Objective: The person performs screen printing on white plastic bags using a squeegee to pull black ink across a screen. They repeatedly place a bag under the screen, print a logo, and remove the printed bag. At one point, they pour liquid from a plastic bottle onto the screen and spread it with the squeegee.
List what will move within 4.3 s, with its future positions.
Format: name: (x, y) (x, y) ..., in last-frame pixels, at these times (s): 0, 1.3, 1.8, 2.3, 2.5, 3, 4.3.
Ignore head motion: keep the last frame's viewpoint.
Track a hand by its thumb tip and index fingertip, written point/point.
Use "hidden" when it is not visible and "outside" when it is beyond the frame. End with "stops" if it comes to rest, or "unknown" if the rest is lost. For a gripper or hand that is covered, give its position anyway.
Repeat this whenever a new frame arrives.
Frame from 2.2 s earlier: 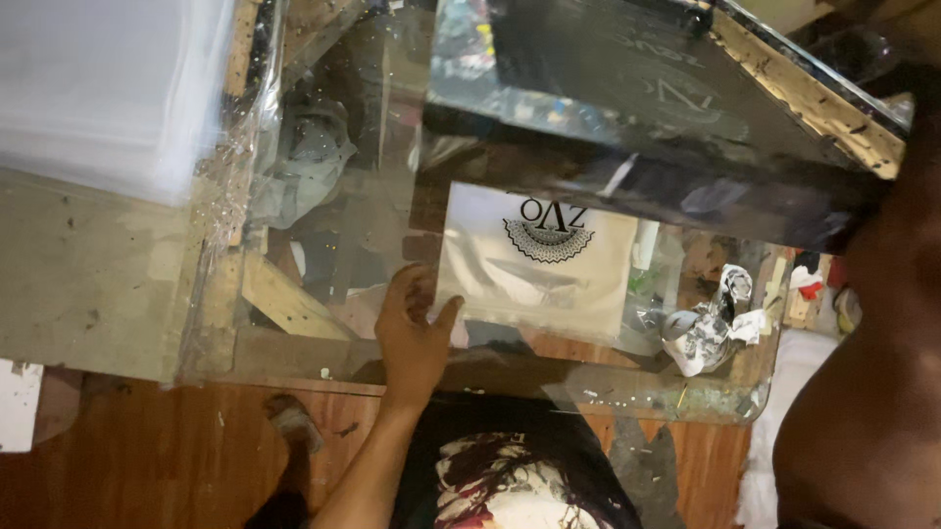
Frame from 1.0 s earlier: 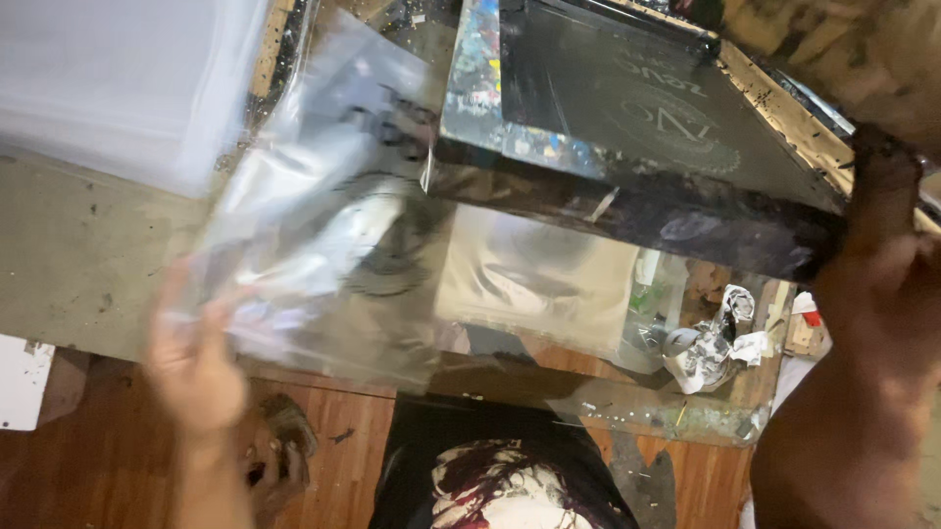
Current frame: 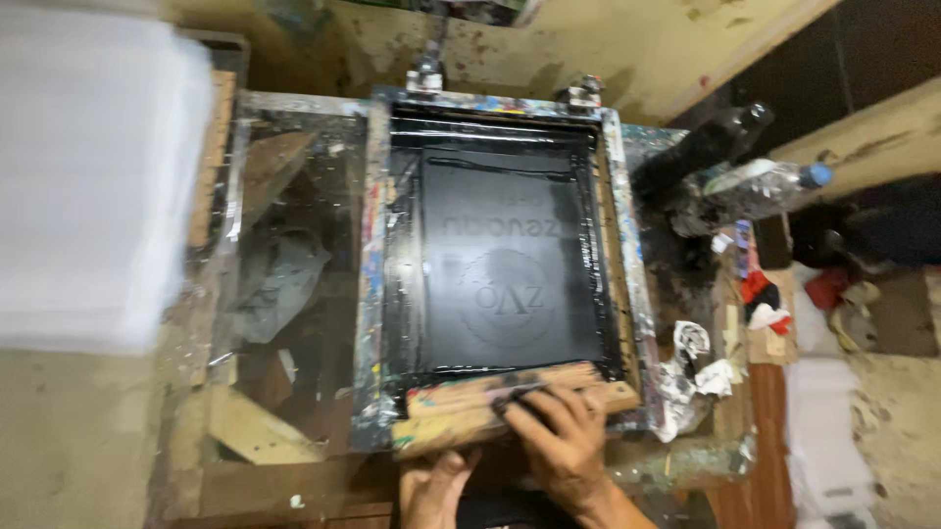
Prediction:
clear plastic bottle with blue cap: (747, 195) (677, 184) (579, 152) (623, 157) (589, 149) (629, 169) (730, 207)
left hand: (457, 463)/(444, 423) (440, 440)/(429, 423) (447, 439)/(445, 430) (451, 438)/(457, 446) (452, 440)/(454, 441) (451, 441)/(461, 449) (432, 444)/(440, 438)
right hand: (523, 435)/(506, 417) (674, 227)/(698, 175) (581, 185)/(572, 137) (634, 165)/(626, 154) (605, 164)/(589, 145) (645, 178)/(629, 162) (694, 220)/(743, 213)

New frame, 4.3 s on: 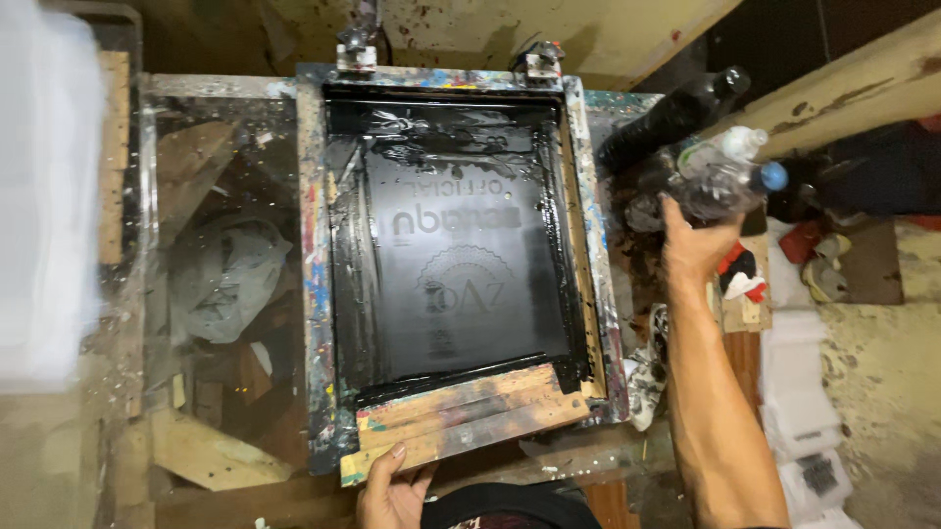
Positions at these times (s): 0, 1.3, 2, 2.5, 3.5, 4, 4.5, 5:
wooden squeegee: (468, 423) (500, 303) (458, 107) (453, 123) (457, 157) (507, 379) (478, 277) (464, 227)
left hand: (400, 457)/(409, 450) (378, 464)/(397, 446) (402, 469)/(413, 482) (405, 470)/(413, 487) (394, 481)/(411, 471) (388, 478)/(396, 499) (387, 479)/(397, 495) (384, 466)/(378, 506)
right hand: (670, 204)/(720, 195) (532, 337)/(534, 297) (469, 135)/(457, 102) (464, 149)/(458, 123) (469, 185)/(460, 152) (520, 408)/(511, 375) (487, 293)/(482, 271) (484, 254)/(464, 217)

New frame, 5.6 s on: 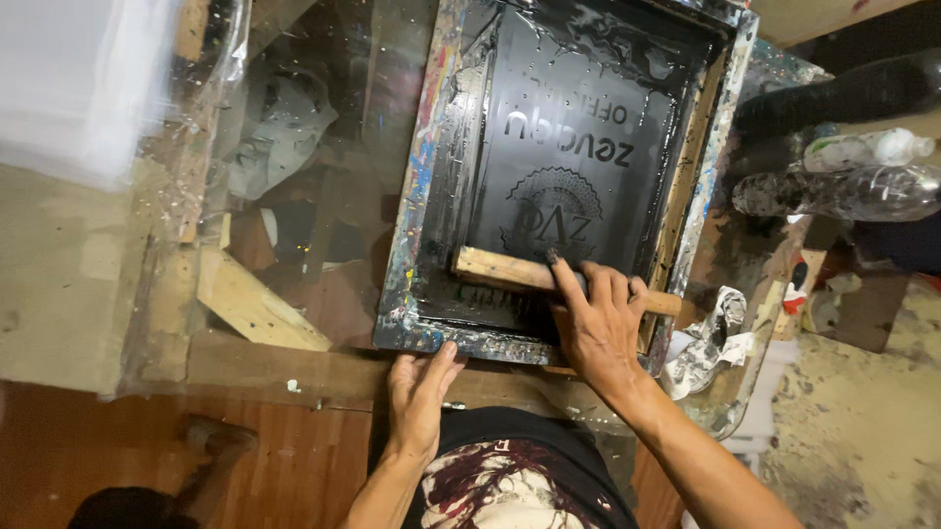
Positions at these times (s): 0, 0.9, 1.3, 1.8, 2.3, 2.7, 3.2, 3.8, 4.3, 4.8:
paint-stained screen printing frame: (566, 162) (570, 167) (631, 154) (661, 134) (688, 116) (708, 102) (757, 124) (705, 141) (618, 179) (566, 177)
wooden squeegee: (566, 282) (634, 89) (752, 308) (865, 249) outside outside outside outside (669, 328) (654, 15)
translucent plastic bag: hidden hidden hidden (548, 263) (554, 261) (551, 271) (556, 273) (271, 271) (264, 292) hidden
left hand: (450, 358)/(441, 360) (458, 384)/(421, 427) (539, 488)/(521, 368) (452, 329)/(423, 294) (450, 317)/(448, 312) (478, 325)/(461, 312) (459, 335)/(453, 300) (157, 434)/(93, 442) (508, 450)/(466, 380) (468, 396)/(442, 387)
right hand: (559, 312)/(561, 266) (636, 125)/(647, 81) (817, 357)/(870, 307) unknown

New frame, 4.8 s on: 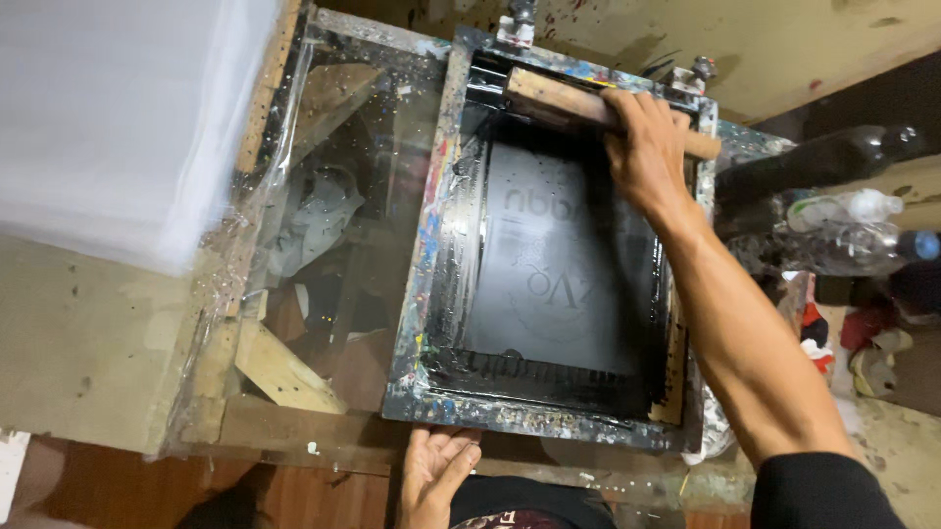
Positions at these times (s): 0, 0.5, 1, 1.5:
wooden squeegee: (610, 116) (582, 317) (571, 347) (588, 174)
left hand: (473, 457)/(449, 448) (470, 450)/(451, 442) (459, 420)/(450, 426) (464, 422)/(471, 432)
right hand: (609, 151)/(604, 109) (588, 335)/(573, 301) (562, 360)/(558, 327) (582, 203)/(586, 153)

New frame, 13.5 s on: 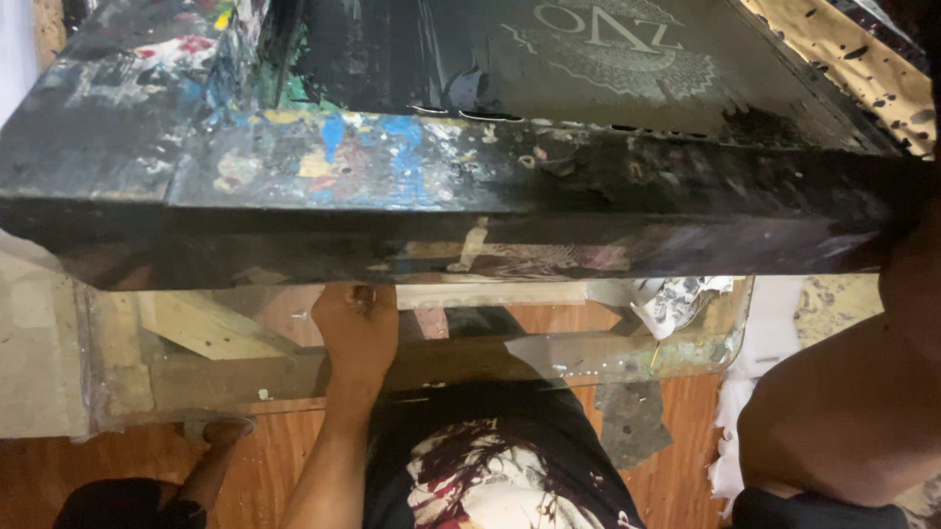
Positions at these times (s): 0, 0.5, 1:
left hand: (368, 293)/(373, 280) (373, 287)/(373, 288) (406, 342)/(381, 303)

